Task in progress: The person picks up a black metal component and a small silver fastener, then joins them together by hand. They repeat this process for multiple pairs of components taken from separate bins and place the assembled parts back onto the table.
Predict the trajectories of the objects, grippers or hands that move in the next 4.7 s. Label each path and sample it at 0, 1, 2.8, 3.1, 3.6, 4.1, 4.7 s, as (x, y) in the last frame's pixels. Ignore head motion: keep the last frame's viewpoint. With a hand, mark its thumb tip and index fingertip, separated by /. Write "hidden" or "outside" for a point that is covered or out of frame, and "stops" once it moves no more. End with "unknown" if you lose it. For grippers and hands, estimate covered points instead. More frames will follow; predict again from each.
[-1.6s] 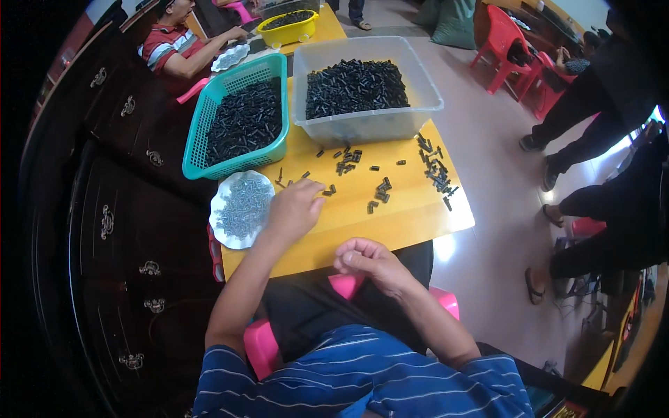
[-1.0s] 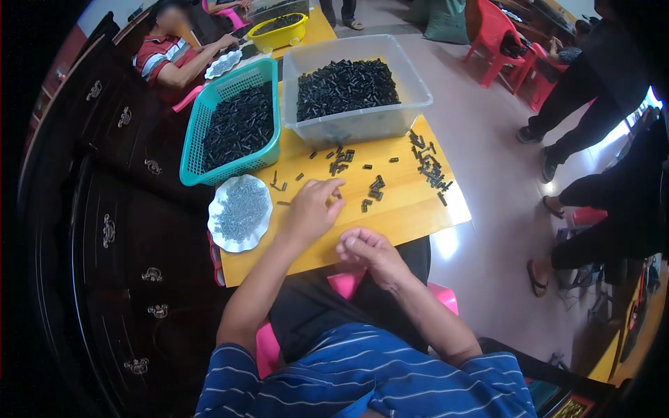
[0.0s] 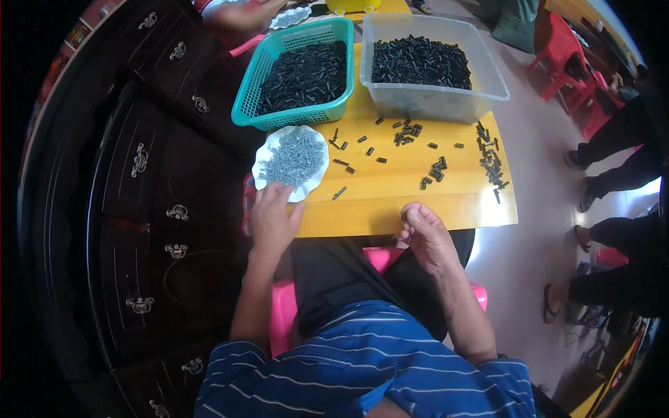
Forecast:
left hand: (300, 204)/(292, 187) (320, 200)/(320, 197) (406, 143)/(412, 128) (385, 172)/(388, 164) (383, 213)/(386, 204) (385, 217)/(388, 209) (382, 215)/(386, 210)
right hand: (412, 207)/(407, 213) (404, 214)/(399, 211) (407, 214)/(402, 210) (408, 212)/(402, 210) (405, 213)/(400, 215) (403, 214)/(401, 215) (400, 218)/(399, 216)

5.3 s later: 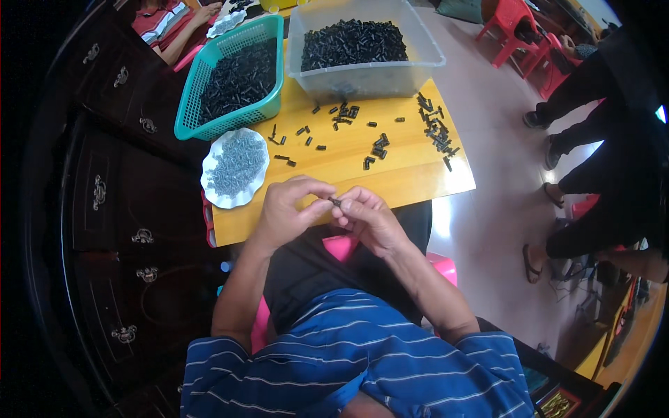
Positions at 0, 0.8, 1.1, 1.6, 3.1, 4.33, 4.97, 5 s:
left hand: (325, 200)/(328, 194) (336, 207)/(339, 181) (336, 206)/(338, 187) (337, 215)/(341, 194) (359, 164)/(355, 162) (305, 210)/(302, 200) (341, 201)/(341, 179) (347, 200)/(347, 178)
right hand: (346, 200)/(343, 202) (344, 199)/(336, 197) (348, 195)/(339, 197) (342, 205)/(333, 205) (331, 213)/(329, 221) (355, 191)/(351, 193) (346, 235)/(339, 237) (342, 251)/(336, 253)

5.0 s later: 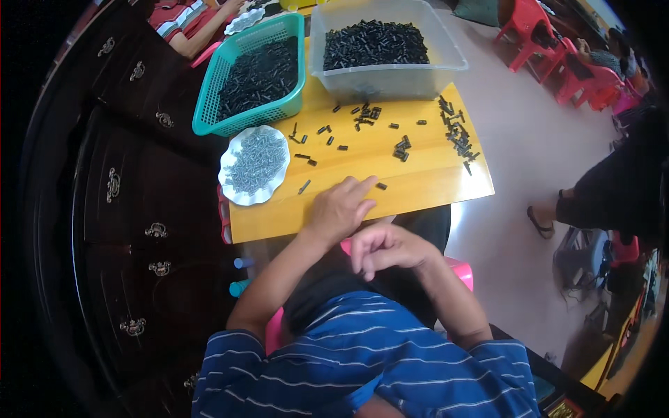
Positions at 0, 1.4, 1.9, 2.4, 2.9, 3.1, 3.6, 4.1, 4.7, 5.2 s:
small black cylindrical sleeve: hidden hidden (360, 214) (357, 215) (352, 215) (348, 214) (341, 211) stops
left hand: (369, 200)/(371, 178) (340, 185)/(341, 173) (277, 190)/(267, 179) (276, 194)/(268, 181) (274, 197)/(265, 184) (273, 196)/(265, 183) (267, 191)/(262, 177) (267, 189)/(261, 175) stops
right hand: (365, 252)/(358, 254) (361, 222)/(355, 225) (366, 207)/(360, 211) (364, 206)/(359, 210) (359, 208)/(354, 210) (358, 203)/(352, 207) (350, 206)/(345, 209) stops

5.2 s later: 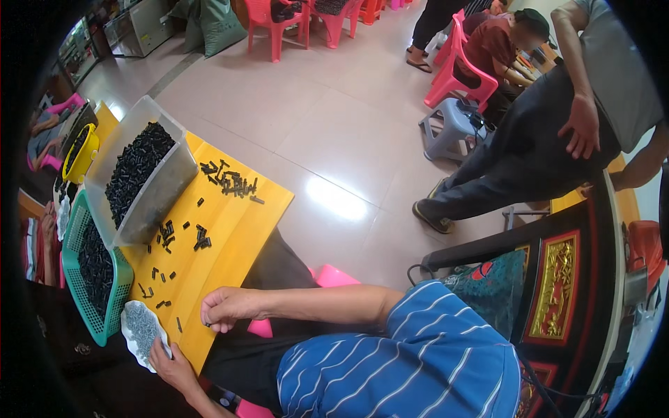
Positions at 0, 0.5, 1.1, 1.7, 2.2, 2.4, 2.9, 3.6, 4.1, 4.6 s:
small black cylindrical sleeve: (207, 324) (211, 323) (215, 322) (218, 320) (217, 318) (218, 317) (221, 321) (218, 324) (216, 326) hidden
left hand: (171, 344)/(157, 336) (172, 345)/(159, 342) (173, 344)/(160, 340) (170, 342)/(166, 341) (157, 343)/(156, 342) (151, 341)/(152, 341) (161, 330)/(160, 331) (206, 321)/(201, 320) (206, 324)/(203, 325) (207, 323)/(207, 324)

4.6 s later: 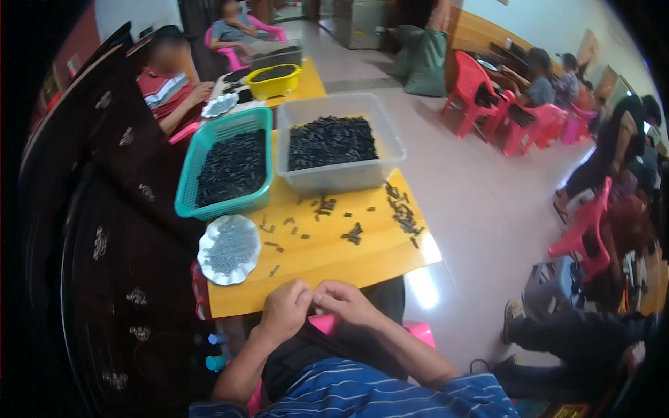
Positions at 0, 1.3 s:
left hand: (310, 290)/(307, 291) (295, 276)/(288, 283)
right hand: (317, 293)/(315, 298) (306, 283)/(312, 289)

